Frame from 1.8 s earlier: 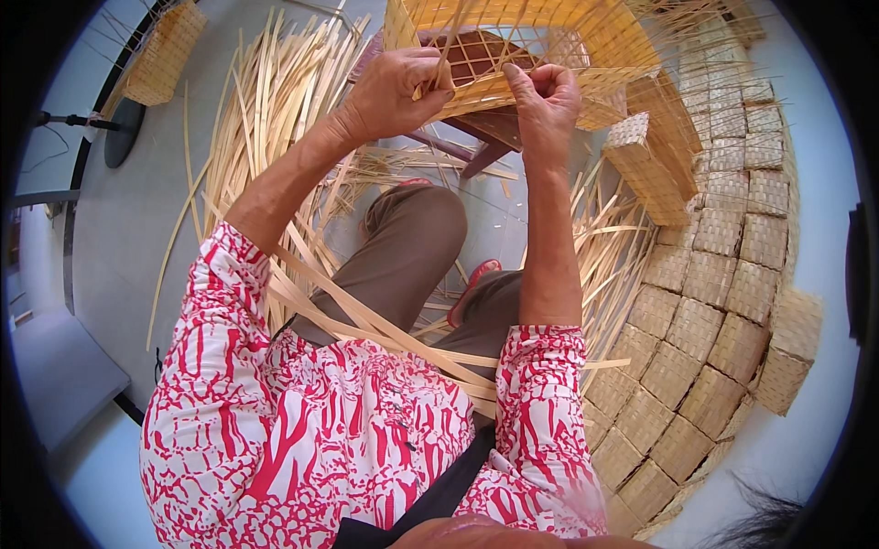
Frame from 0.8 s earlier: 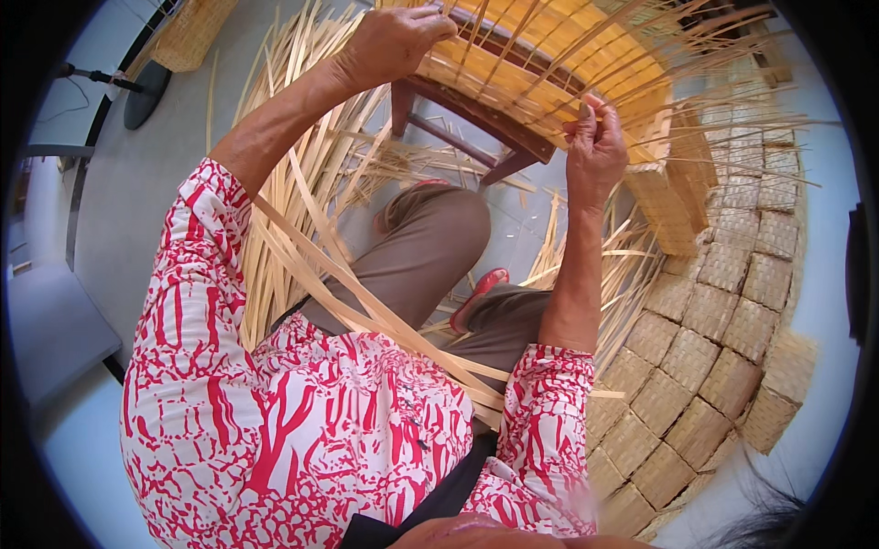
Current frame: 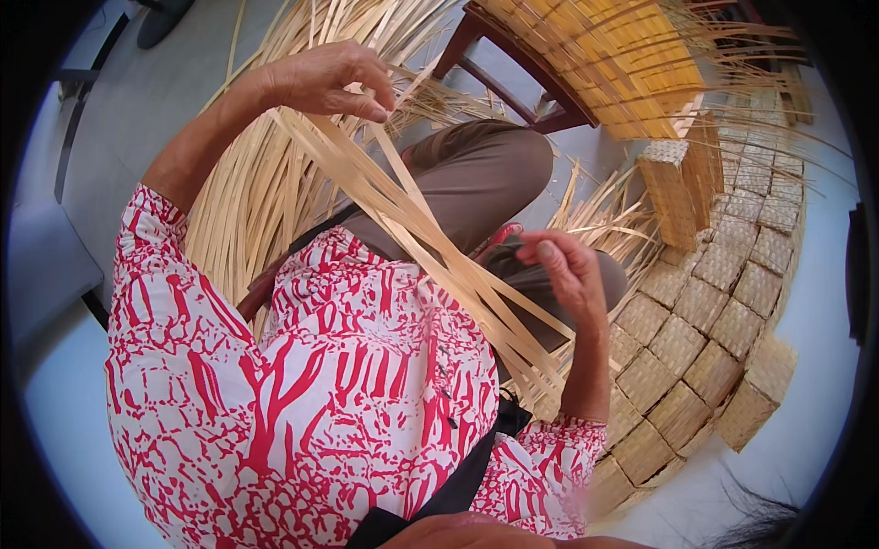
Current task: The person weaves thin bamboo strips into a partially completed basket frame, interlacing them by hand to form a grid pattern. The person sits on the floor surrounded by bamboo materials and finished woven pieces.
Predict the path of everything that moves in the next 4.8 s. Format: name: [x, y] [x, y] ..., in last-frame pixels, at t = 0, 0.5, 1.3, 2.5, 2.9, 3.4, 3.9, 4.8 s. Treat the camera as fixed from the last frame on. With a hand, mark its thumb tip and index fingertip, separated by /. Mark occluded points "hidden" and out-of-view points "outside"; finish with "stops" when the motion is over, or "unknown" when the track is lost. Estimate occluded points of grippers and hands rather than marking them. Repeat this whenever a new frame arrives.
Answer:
partly woven yellow bamboo basket: [604, 58] [604, 58] [604, 58] [603, 28] [604, 35] [624, 28] [631, 33] [616, 16]
long thin bamboo strip: hidden [475, 199] [623, 206] [644, 80] [642, 84] [635, 75] [639, 77] [659, 97]
left hand: [381, 117]/[385, 101] [400, 124]/[384, 116] outside [665, 60]/[659, 52] [665, 51]/[655, 40] [701, 69]/[697, 52] [701, 74]/[689, 60] [702, 98]/[693, 92]
right hand: [540, 245]/[525, 237] [532, 288]/[534, 280] [629, 237]/[628, 241] [642, 97]/[643, 95] [638, 100]/[641, 92] [637, 86]/[642, 83] [639, 93]/[642, 84] [649, 104]/[650, 98]

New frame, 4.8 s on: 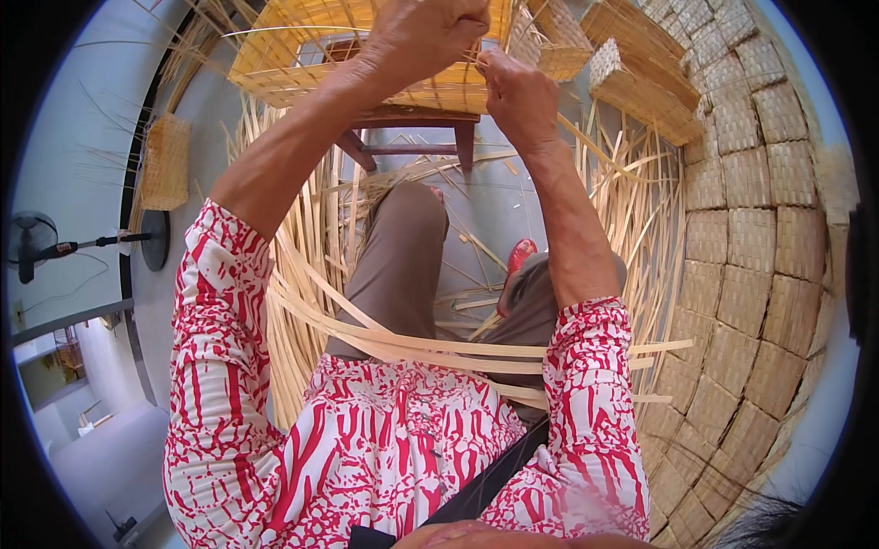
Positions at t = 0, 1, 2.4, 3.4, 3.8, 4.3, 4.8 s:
partly woven yellow bamboo basket: [368, 52] [360, 52] [365, 58] [382, 60] [381, 59] [357, 57] [352, 44]
long thin bamboo strip: [474, 59] [552, 134] [471, 57] [446, 60] [438, 60] [440, 70] [437, 79]
left hand: [481, 23]/[477, 26] outside [337, 137]/[349, 120] [347, 47]/[349, 38] [359, 52]/[360, 30] [360, 112]/[358, 102] [419, 85]/[415, 78]
right hand: [488, 67]/[483, 62] [637, 198]/[640, 199] [561, 95]/[550, 83] [513, 76]/[505, 73] [526, 77]/[513, 70] [475, 77]/[477, 76] [438, 86]/[441, 83]

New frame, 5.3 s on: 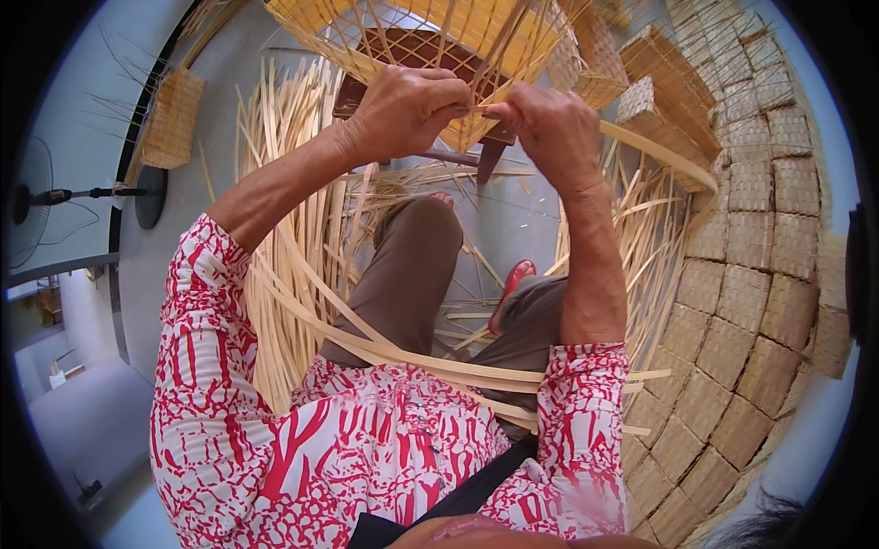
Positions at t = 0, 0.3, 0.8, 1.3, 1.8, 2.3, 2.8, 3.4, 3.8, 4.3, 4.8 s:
partly woven yellow bamboo basket: [419, 48] [436, 69] [437, 54] [411, 26] [413, 16] [415, 14] [425, 15] [427, 14] [423, 19] [414, 57] [424, 45]
long thin bamboo strip: [483, 110] [474, 106] [469, 87] [510, 79] [518, 136] [533, 156] [552, 147] [570, 92] [540, 37] [493, 69] [507, 86]
left hand: [462, 111]/[465, 102] [459, 122]/[457, 116] [441, 109]/[437, 92] [412, 91]/[408, 87] [428, 91]/[425, 85] [424, 91]/[421, 83] [426, 90]/[423, 86] [435, 77]/[434, 73] [427, 71]/[426, 69] [347, 76]/[347, 74] [339, 55]/[328, 31]
right hand: [483, 112]/[524, 110] [478, 104]/[516, 101] [458, 93]/[487, 83] [512, 94]/[503, 84] [472, 67]/[462, 33] [507, 53]/[493, 33] [576, 32]/[564, 3] [616, 66]/[598, 53] [599, 50]/[581, 51] [507, 75]/[512, 67] [524, 95]/[510, 82]

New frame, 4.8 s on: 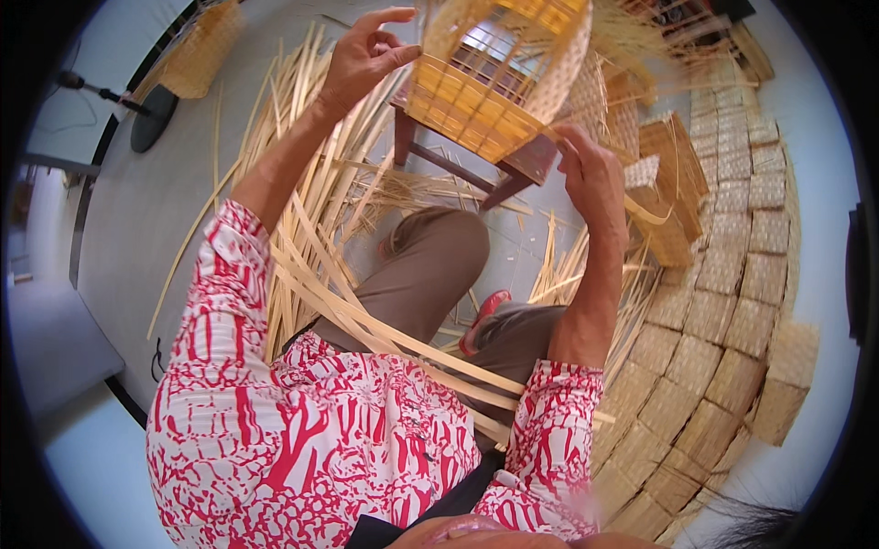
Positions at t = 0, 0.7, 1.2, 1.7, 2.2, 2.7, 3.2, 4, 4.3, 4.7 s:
partly woven yellow bamboo basket: [497, 71] [490, 78] [492, 112] [503, 104] [547, 62] [547, 56] [549, 58] [554, 65] [553, 67] [542, 79]
long thin bamboo strip: [556, 135] [604, 193] [608, 178] [610, 162] [597, 120] [594, 183] [561, 178] [594, 127] [586, 139] [613, 104]
left hand: [419, 49]/[417, 21] [504, 127]/[512, 119] [485, 147]/[494, 142] [474, 140]/[481, 126] [473, 105]/[474, 102] [491, 119]/[489, 110] [478, 106]/[484, 103] [483, 95]/[484, 93] [482, 100]/[483, 99] [438, 78]/[438, 80]
right hand: [568, 147]/[560, 132] [528, 141]/[529, 135] [519, 153]/[537, 148] [515, 135]/[537, 141] [547, 130]/[543, 121] [580, 95]/[556, 88] [570, 94]/[569, 86] [616, 127]/[602, 119] [619, 122]/[602, 117] [597, 126]/[583, 120]

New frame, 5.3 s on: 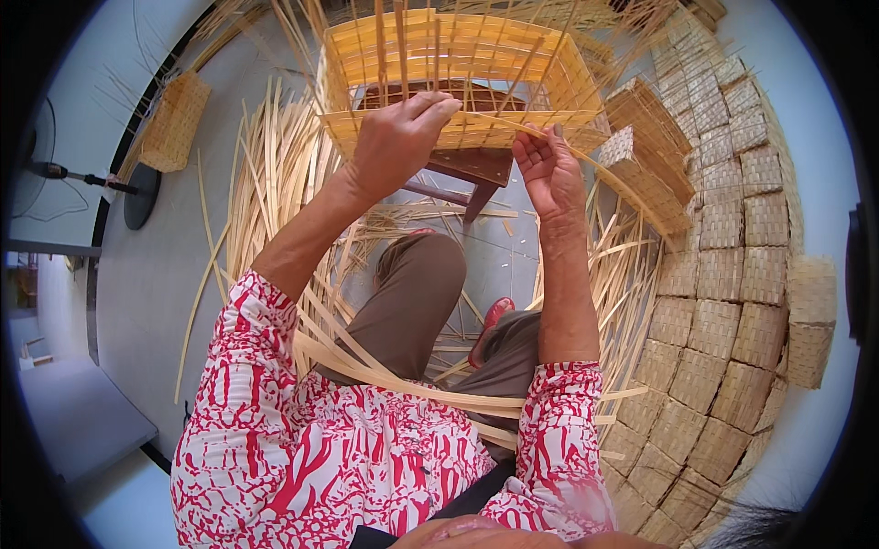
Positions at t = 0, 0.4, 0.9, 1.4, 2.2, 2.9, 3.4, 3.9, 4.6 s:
partly woven yellow bamboo basket: [460, 85] [465, 78] [475, 75] [476, 78] [469, 92] [465, 122] [469, 129] [461, 123] [439, 110]
long thin bamboo strip: [556, 140] [581, 137] [591, 161] [621, 81] [595, 123] [599, 116] [604, 125] [601, 126] [581, 116]
left hand: [441, 118]/[454, 103] [452, 114]/[454, 106] [461, 118]/[461, 111] [475, 97]/[470, 95] [448, 110]/[465, 98] [472, 92]/[472, 85] [457, 104]/[466, 97] [424, 83]/[415, 79] [376, 73]/[365, 74]
right hand: [555, 127]/[542, 125] [492, 144]/[494, 107] [470, 108]/[474, 102] [493, 107]/[493, 104] [479, 105]/[483, 96] [493, 101]/[494, 97] [493, 100]/[493, 99] [490, 99]/[488, 98] [483, 111]/[473, 88]

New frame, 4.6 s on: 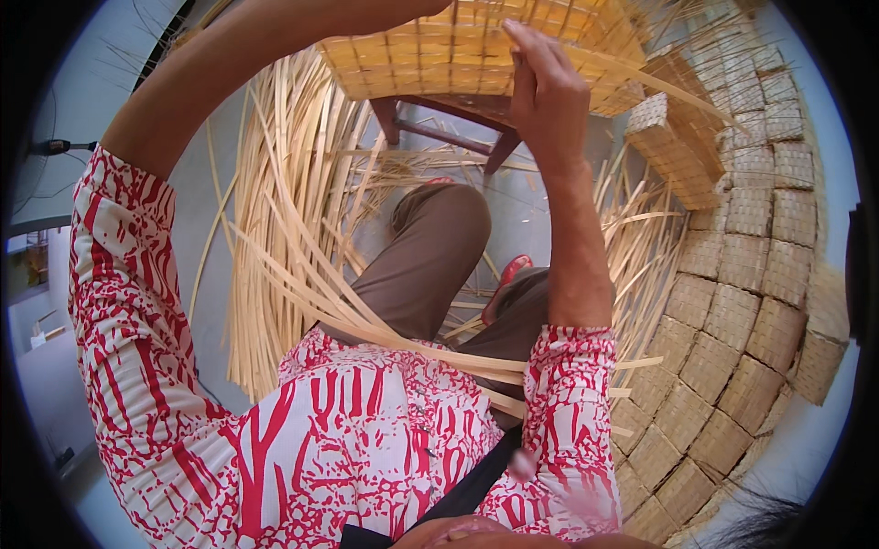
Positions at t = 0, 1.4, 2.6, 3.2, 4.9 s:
partly woven yellow bamboo basket: [474, 48] [503, 27] [468, 37] [469, 32] [453, 63]
long thin bamboo strip: [632, 73] [602, 206] [678, 155] [653, 188] [644, 144]
left hand: [404, 7]/[392, 8] [547, 83]/[547, 76] [475, 51]/[487, 31] [565, 98]/[565, 92] [508, 64]/[499, 65]
right hand: [523, 54]/[513, 28] [570, 71]/[571, 64] [630, 133]/[640, 115] [647, 99]/[622, 83] [529, 93]/[538, 96]

